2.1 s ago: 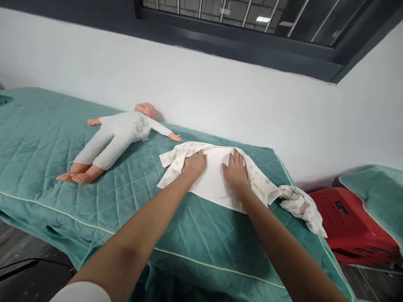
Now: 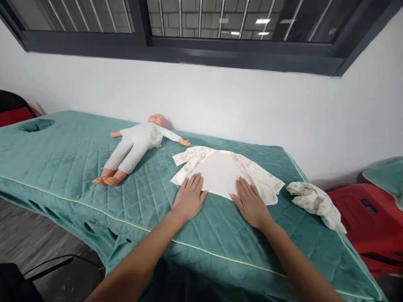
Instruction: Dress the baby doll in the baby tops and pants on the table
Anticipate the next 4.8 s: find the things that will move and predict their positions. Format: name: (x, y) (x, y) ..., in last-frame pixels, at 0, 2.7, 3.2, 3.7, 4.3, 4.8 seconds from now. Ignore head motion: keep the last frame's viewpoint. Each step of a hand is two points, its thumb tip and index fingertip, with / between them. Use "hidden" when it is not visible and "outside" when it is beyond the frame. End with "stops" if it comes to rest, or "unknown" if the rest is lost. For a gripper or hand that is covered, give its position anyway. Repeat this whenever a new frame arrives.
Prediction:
white patterned baby top: (220, 174) (224, 180) (224, 180) (224, 180) (229, 177) (229, 178)

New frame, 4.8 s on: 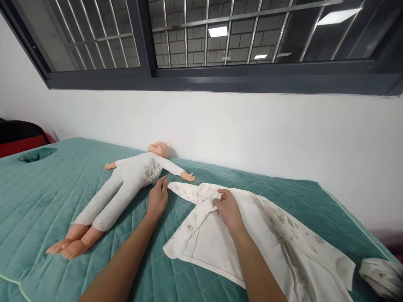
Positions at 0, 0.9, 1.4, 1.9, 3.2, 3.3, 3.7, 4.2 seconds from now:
left hand: (167, 181)/(168, 176) (180, 184)/(180, 178) (178, 181)/(176, 183) (168, 187)/(174, 177) (199, 222)/(198, 218) (197, 220)/(198, 218) (196, 235)/(205, 226) (172, 208)/(172, 208)
right hand: (216, 199)/(216, 192) (218, 204)/(215, 189) (217, 205)/(214, 190) (221, 205)/(216, 191) (220, 200)/(218, 190) (220, 201)/(218, 190) (225, 198)/(223, 187) (215, 196)/(217, 184)

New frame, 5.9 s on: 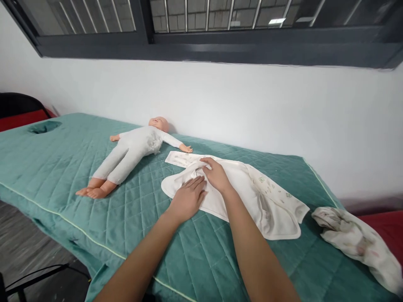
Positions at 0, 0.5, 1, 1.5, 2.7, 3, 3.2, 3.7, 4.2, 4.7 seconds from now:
white patterned baby top: (234, 190) (231, 193) (225, 190) (225, 189) (222, 187) (230, 193) (231, 191) (223, 188) stops
left hand: (206, 192)/(208, 182) (217, 189)/(214, 177) (257, 187)/(254, 178) (261, 182)/(263, 172) (249, 179)/(256, 166) (236, 173)/(238, 169) (212, 170)/(212, 166) (208, 166)/(210, 154) (212, 165)/(211, 158) (212, 165)/(210, 160)
right hand: (205, 166)/(199, 160) (276, 181)/(278, 178) (289, 183)/(294, 184) (281, 172)/(280, 173) (268, 185)/(262, 168) (268, 185)/(262, 169) (264, 181)/(258, 166) (233, 179)/(241, 174) (243, 174)/(252, 164) (241, 173)/(250, 168)

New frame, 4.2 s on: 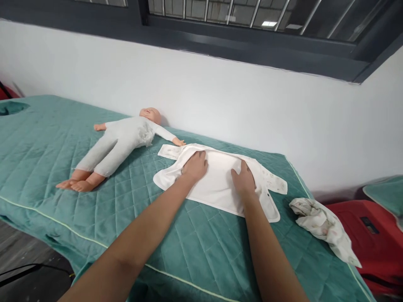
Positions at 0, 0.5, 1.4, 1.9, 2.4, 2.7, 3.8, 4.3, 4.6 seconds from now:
baby doll: (128, 133) (128, 133) (128, 133) (128, 133) (128, 133) (128, 133) (177, 138) (227, 167) (226, 167)
left hand: (206, 159)/(205, 152) (206, 160)/(204, 154) (214, 175)/(209, 165) (196, 236)/(198, 212) (119, 235)/(111, 212) (47, 163)/(48, 154) (155, 133)/(171, 138) (217, 162)/(219, 160) (202, 155)/(206, 160)
right hand: (234, 169)/(242, 159) (232, 168)/(240, 164) (218, 177)/(225, 168) (214, 248)/(223, 219) (172, 221)/(181, 193) (155, 133)/(166, 126) (185, 114)/(192, 120) (230, 139)/(230, 143) (233, 140)/(243, 141)

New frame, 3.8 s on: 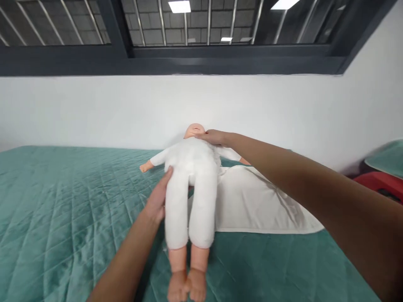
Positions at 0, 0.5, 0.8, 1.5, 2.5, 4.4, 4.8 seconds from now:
baby doll: (193, 164) (253, 180) (250, 180) (251, 187) (256, 182) (247, 179) (246, 179)
white patterned baby top: (242, 200) (242, 200) (242, 200) (223, 204) (222, 201) hidden (223, 200)
left hand: (175, 167)/(188, 167) (251, 182)/(243, 175) (227, 176)/(228, 179) (208, 179)/(207, 178) (199, 173)/(197, 172) unknown
right hand: (194, 136)/(199, 140) (246, 150)/(244, 153) (247, 151)/(253, 148) (212, 170)/(208, 167) (209, 175)/(213, 172) (273, 169)/(268, 166) (271, 168)/(267, 162)

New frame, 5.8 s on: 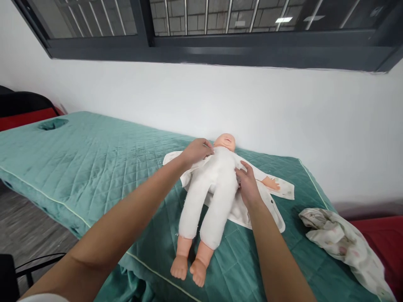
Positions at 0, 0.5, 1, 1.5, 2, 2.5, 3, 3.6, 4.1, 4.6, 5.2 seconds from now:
white patterned baby top: (195, 169) (197, 164) (199, 164) (203, 163) (200, 182) (204, 183) (205, 175) stops
left hand: (214, 152)/(213, 150) (193, 173)/(189, 163) (195, 187)/(196, 181) (214, 178)/(213, 179) (220, 150)/(219, 152) (227, 155)/(233, 155) (189, 198)/(189, 188) (180, 175)/(180, 169) (173, 160)/(167, 154) (166, 155)/(166, 153) (160, 155)/(160, 150)

